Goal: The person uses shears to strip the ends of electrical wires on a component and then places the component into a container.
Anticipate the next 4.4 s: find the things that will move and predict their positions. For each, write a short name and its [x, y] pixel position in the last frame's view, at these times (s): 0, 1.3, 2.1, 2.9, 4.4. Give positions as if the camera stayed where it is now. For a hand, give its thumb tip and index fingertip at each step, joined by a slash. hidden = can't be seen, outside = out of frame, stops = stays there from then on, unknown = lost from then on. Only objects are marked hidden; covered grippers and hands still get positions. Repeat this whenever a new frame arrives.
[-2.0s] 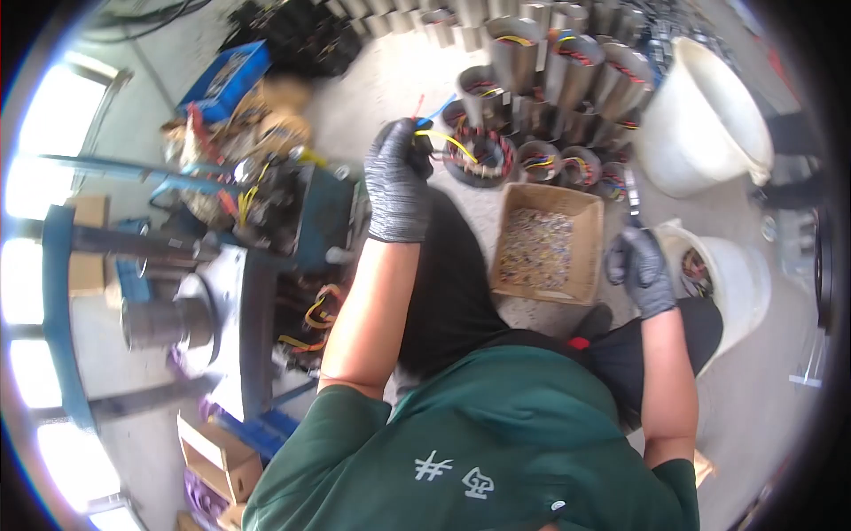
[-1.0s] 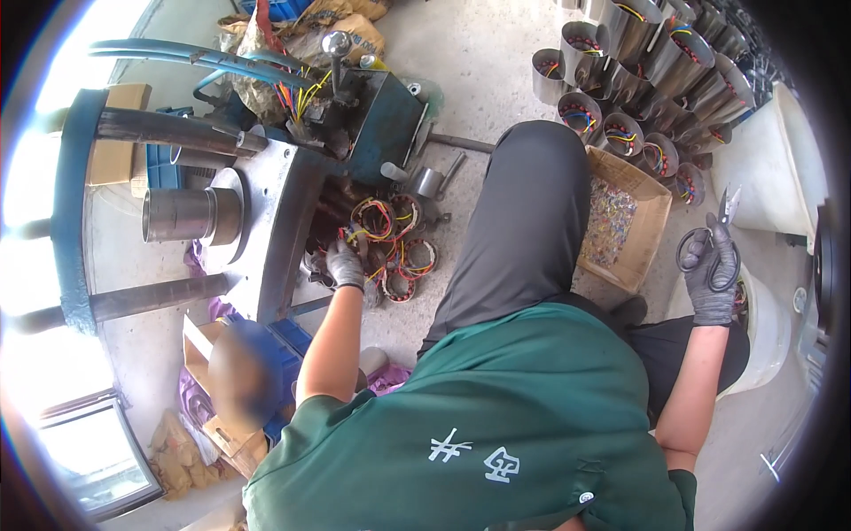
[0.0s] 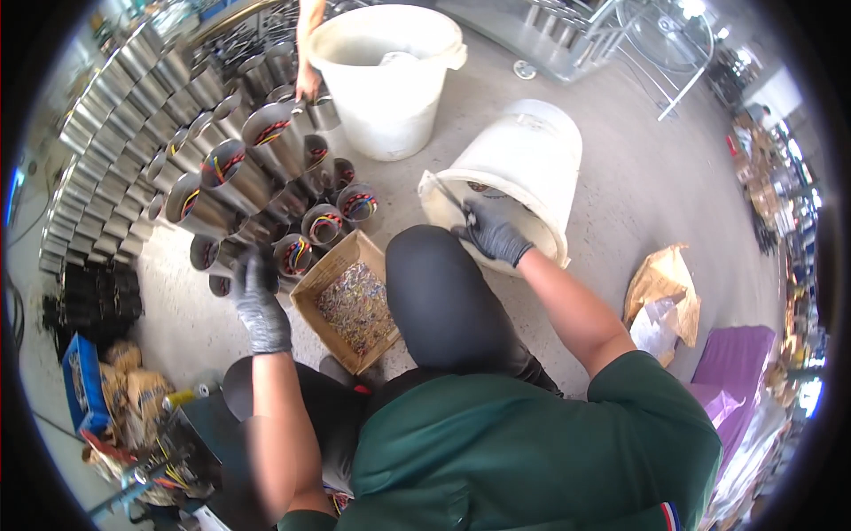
black-handled metal shears: [464, 212] [470, 215] [399, 168] [370, 236] [376, 211]
ring stator with colored wires: hidden hidden [379, 188] [345, 252] [349, 234]
left hand: [254, 258]/[259, 249] [300, 283]/[303, 278] [290, 248]/[293, 242] [349, 270]/[348, 244] [326, 256]/[343, 268]
right hand: [455, 228]/[468, 203] [478, 194]/[483, 197] [391, 179]/[389, 163] [347, 255]/[343, 223] [347, 225]/[353, 200]

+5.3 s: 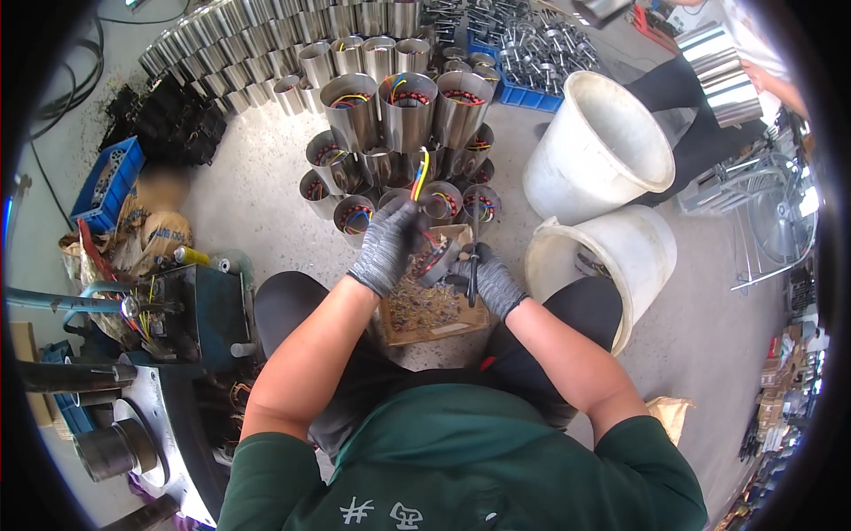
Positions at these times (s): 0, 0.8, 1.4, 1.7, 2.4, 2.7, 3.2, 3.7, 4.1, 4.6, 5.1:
black-handled metal shears: [473, 258] [477, 228] [467, 258] [453, 283] [451, 286] [458, 278] [444, 282] [448, 284] [453, 280] [450, 286] [465, 261]
ring stator with colored wires: [429, 256] [411, 283] [394, 267] [394, 271] [398, 271] [399, 272] [402, 273] [409, 278] [409, 282] [407, 285] [393, 280]
left hand: [414, 202]/[427, 202] [411, 252]/[415, 253] [396, 235]/[399, 236] [399, 237]/[401, 238] [403, 243]/[407, 242] [403, 245]/[402, 242] [405, 251]/[406, 244] [418, 261]/[416, 257] [421, 260]/[419, 257] [420, 271]/[420, 263] [394, 233]/[390, 225]
right hand: [455, 261]/[463, 246] [454, 238]/[464, 221] [455, 262]/[457, 252] [446, 276]/[441, 283] [448, 294]/[442, 300] [448, 288]/[439, 285] [436, 290]/[430, 287] [438, 287]/[430, 292] [444, 285]/[438, 292] [441, 290]/[437, 287] [458, 265]/[456, 270]

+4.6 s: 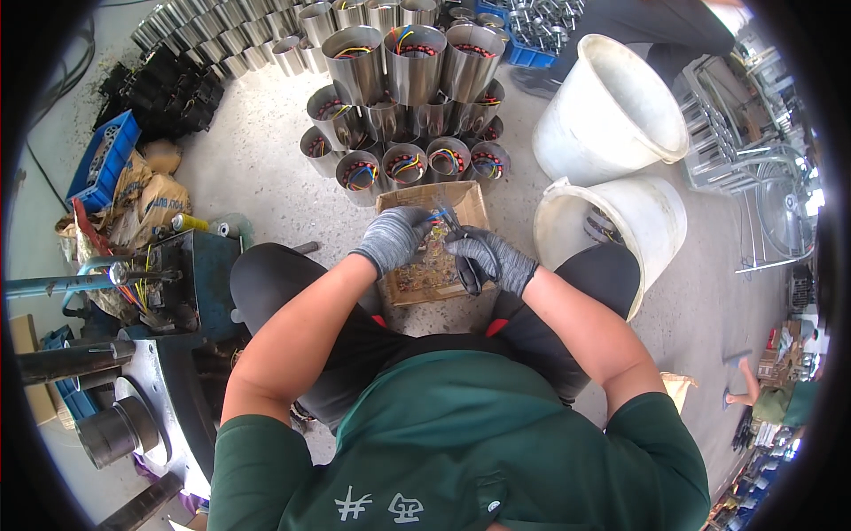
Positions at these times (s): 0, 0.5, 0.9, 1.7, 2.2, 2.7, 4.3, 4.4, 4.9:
black-handled metal shears: [459, 243] [475, 217] [510, 180] [518, 181] [545, 163] [596, 235] [568, 279] [542, 258] [553, 140]
ring stator with colored wires: [414, 242] [399, 236] [251, 197] [243, 424] hidden hidden hidden hidden hidden
ring stator with colored wires: hidden hidden hidden hidden hidden hidden [550, 276] [549, 263] [524, 143]
left hand: [428, 227]/[427, 219] [400, 186]/[396, 178] [200, 221]/[213, 212] [253, 396]/[255, 395] [232, 329]/[230, 323] [357, 102]/[374, 103] [422, 175]/[423, 170] [403, 178]/[401, 178] [434, 176]/[441, 176]
right hand: [450, 247]/[445, 244] [468, 220]/[466, 227] [503, 182]/[494, 186] [510, 179]/[497, 172] [537, 178]/[530, 174] [578, 243]/[597, 231] [549, 269]/[552, 271] [522, 262]/[526, 263] [537, 143]/[545, 127]

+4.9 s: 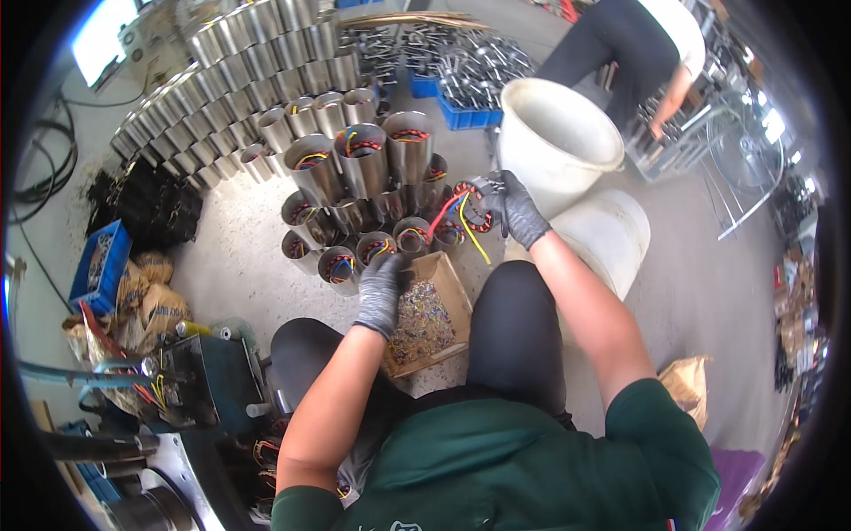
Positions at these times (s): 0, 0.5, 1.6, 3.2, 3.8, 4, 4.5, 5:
black-handled metal shears: [497, 195] [479, 221] [470, 245] [451, 257] [451, 265] [444, 281] [440, 297] [441, 304]
ring stator with colored wires: [473, 206] [438, 242] [446, 247] [413, 308] [411, 301] [403, 298] [406, 303] [408, 306]
left hand: [401, 256]/[408, 254] [428, 255]/[400, 227] [402, 240]/[405, 240] [414, 279]/[418, 277] [408, 278]/[411, 272] [396, 274]/[397, 270] [405, 281]/[405, 275] [410, 284]/[409, 279]
right hand: [483, 202]/[488, 185] [455, 240]/[454, 216] [442, 262]/[452, 226] [432, 271]/[437, 254] [440, 272]/[437, 272] [437, 295]/[435, 285] [423, 305]/[422, 299] [435, 314]/[434, 317]

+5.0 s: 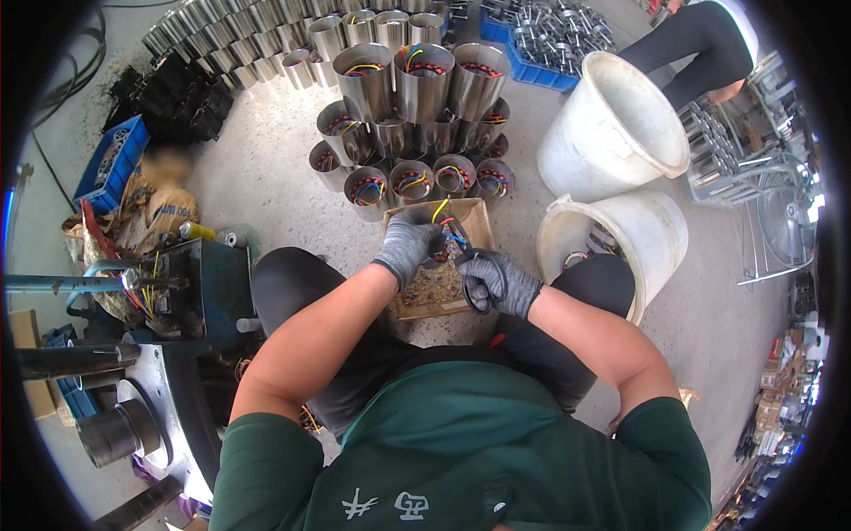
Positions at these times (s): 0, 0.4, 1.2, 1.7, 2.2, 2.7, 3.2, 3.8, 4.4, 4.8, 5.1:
black-handled metal shears: [469, 256] [470, 260] [465, 250] [470, 250] [474, 252] [484, 251] [502, 219] [513, 220] [532, 205] [537, 214] [537, 203]
ring stator with colored wires: [433, 250] [422, 245] [431, 243] [432, 249] [437, 252] [421, 264] [298, 179] [304, 389] [264, 348] [273, 334] hidden
left hand: [442, 227]/[441, 220] [424, 217]/[423, 208] [435, 219]/[436, 213] [434, 215]/[436, 208] [442, 235]/[446, 224] [440, 229]/[443, 224] [242, 182]/[253, 169] [288, 373]/[291, 374] [246, 343]/[248, 338] [265, 349]/[264, 345] [256, 312]/[257, 310]
right hand: [461, 265]/[459, 267] [455, 278]/[455, 260] [454, 251]/[454, 259] [459, 258]/[457, 255] [463, 253]/[461, 254] [475, 253]/[473, 259] [499, 229]/[491, 220] [516, 232]/[509, 218] [534, 215]/[532, 212] [531, 225]/[529, 204] [525, 217]/[528, 187]

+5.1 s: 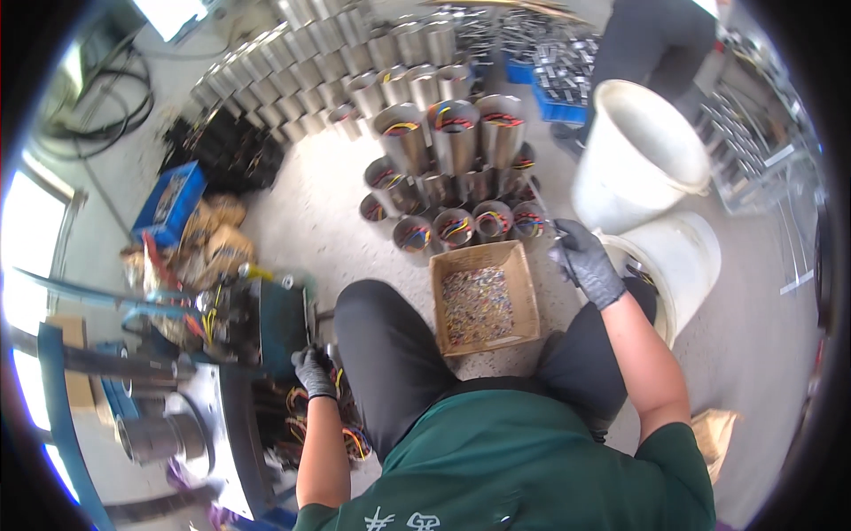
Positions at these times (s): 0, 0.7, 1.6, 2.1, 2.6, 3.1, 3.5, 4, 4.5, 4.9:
black-handled metal shears: [558, 239] [600, 324] [581, 305] [572, 304] [561, 307] [581, 302] [547, 194] [527, 207] [510, 223] [519, 228]
ring stator with colored wires: [611, 294] [611, 294] [605, 307] [599, 310] [590, 309] [573, 272] [546, 220] [489, 238] [500, 238] [499, 241]
left hand: [308, 348]/[309, 346] [440, 213]/[444, 210] [459, 260]/[461, 259] [456, 261]/[458, 260] [452, 266]/[453, 266] [454, 244]/[455, 242] [466, 215]/[468, 209] [472, 232]/[489, 211] [470, 227]/[481, 215] [486, 263]/[490, 225]
right hand: [548, 253]/[550, 225] [591, 315]/[598, 320] [590, 314]/[590, 310] [584, 311]/[585, 306] [577, 303]/[584, 303] [576, 310]/[579, 307] [547, 214]/[553, 204] [501, 220]/[498, 211] [504, 236]/[491, 219] [504, 228]/[493, 221]

